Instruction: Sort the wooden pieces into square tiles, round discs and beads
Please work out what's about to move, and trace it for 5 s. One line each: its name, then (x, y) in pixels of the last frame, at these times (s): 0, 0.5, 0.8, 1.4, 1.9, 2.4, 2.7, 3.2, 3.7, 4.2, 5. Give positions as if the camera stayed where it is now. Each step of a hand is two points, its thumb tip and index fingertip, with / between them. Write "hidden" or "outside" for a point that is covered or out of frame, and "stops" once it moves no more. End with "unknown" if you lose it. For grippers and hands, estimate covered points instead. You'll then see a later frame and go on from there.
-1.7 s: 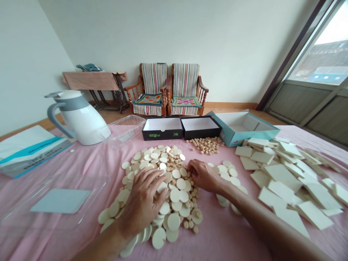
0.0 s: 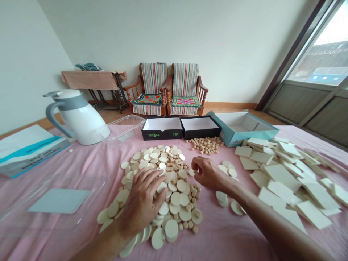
round wooden disc: hidden hidden hidden (193, 172) (193, 172) (193, 172) (195, 181) (203, 197) stops
round wooden disc: (191, 173) (188, 173) (188, 174) (188, 174) (188, 174) (188, 174) (189, 177) (194, 183) stops
right hand: (199, 174)/(195, 172) (202, 186)/(197, 186) (200, 187)/(192, 187) (208, 162)/(202, 160) (204, 186)/(197, 187) (201, 168)/(192, 165) (199, 173)/(191, 174) (193, 169)/(187, 169) (194, 170)/(192, 171) (199, 169)/(193, 168) (198, 161)/(192, 159)

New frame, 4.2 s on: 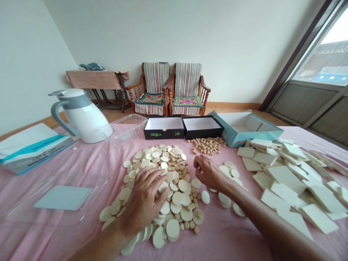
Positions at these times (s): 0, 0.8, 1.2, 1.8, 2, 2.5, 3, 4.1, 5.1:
right hand: (200, 169)/(195, 168) (200, 161)/(194, 158) (194, 168)/(186, 169) (196, 165)/(189, 162) (191, 170)/(185, 169) (193, 172)/(186, 169) (197, 161)/(191, 157) (188, 168)/(181, 167) (196, 166)/(193, 167)

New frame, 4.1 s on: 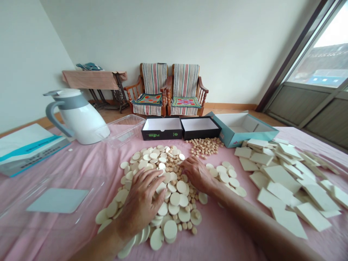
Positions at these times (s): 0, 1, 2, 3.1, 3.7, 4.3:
left hand: (163, 189)/(168, 178) (163, 189)/(168, 178) (164, 188)/(169, 180) (167, 197)/(172, 186) (222, 221)/(213, 189) (199, 204)/(201, 201)
right hand: (186, 169)/(179, 168) (194, 166)/(191, 167) (209, 156)/(201, 155) (206, 160)/(200, 160) (207, 175)/(206, 178) (207, 176)/(206, 179)

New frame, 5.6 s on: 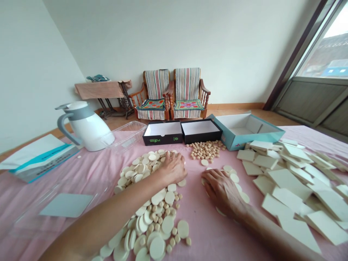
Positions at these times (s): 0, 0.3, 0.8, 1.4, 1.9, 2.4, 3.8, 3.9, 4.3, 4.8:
round wooden disc: (182, 183) (182, 183) (182, 183) (182, 183) (182, 183) (182, 183) (182, 183) (182, 183) (214, 177) hidden
left hand: (185, 168)/(184, 162) (176, 167)/(178, 163) (168, 157)/(168, 158) (171, 160)/(175, 161) (173, 160)/(173, 161) (174, 161)/(174, 163) (166, 186)/(169, 185) (165, 193)/(168, 190) (163, 196)/(167, 192) (155, 194)/(160, 194)
right hand: (206, 181)/(204, 184) (206, 181)/(204, 185) (205, 182)/(201, 180) (206, 183)/(205, 186) (207, 183)/(204, 185) (207, 183)/(207, 187) (193, 188)/(187, 183) (186, 188)/(181, 183) (209, 178)/(204, 175) (180, 191)/(173, 186)

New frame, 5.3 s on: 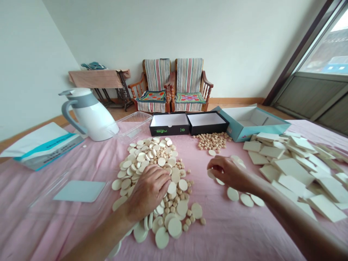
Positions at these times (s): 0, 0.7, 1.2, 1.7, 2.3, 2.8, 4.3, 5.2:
round wooden disc: (212, 152) (212, 152) (210, 153) (214, 162) (218, 160) stops
right hand: (213, 170)/(210, 174) (198, 164)/(193, 164) (212, 152)/(213, 154) (218, 166)/(214, 161) (184, 161)/(178, 163) (197, 155)/(192, 155) (203, 147)/(197, 143) (210, 141)/(204, 138)

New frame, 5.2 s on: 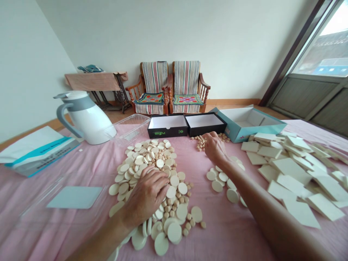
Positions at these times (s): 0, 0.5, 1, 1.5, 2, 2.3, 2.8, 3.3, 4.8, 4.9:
left hand: (167, 184)/(172, 184) (168, 185)/(172, 184) (167, 185)/(172, 185) (168, 185)/(172, 184) (168, 184)/(172, 184) (168, 184)/(173, 184) (167, 185)/(172, 184) (158, 175)/(162, 173) stops
right hand: (209, 142)/(203, 140) (210, 147)/(205, 145) (179, 166)/(173, 167) (201, 152)/(196, 151) (195, 180)/(191, 179) (208, 145)/(206, 144) (189, 184)/(185, 182) (188, 180)/(184, 178) (195, 184)/(189, 181) (192, 187)/(188, 186)

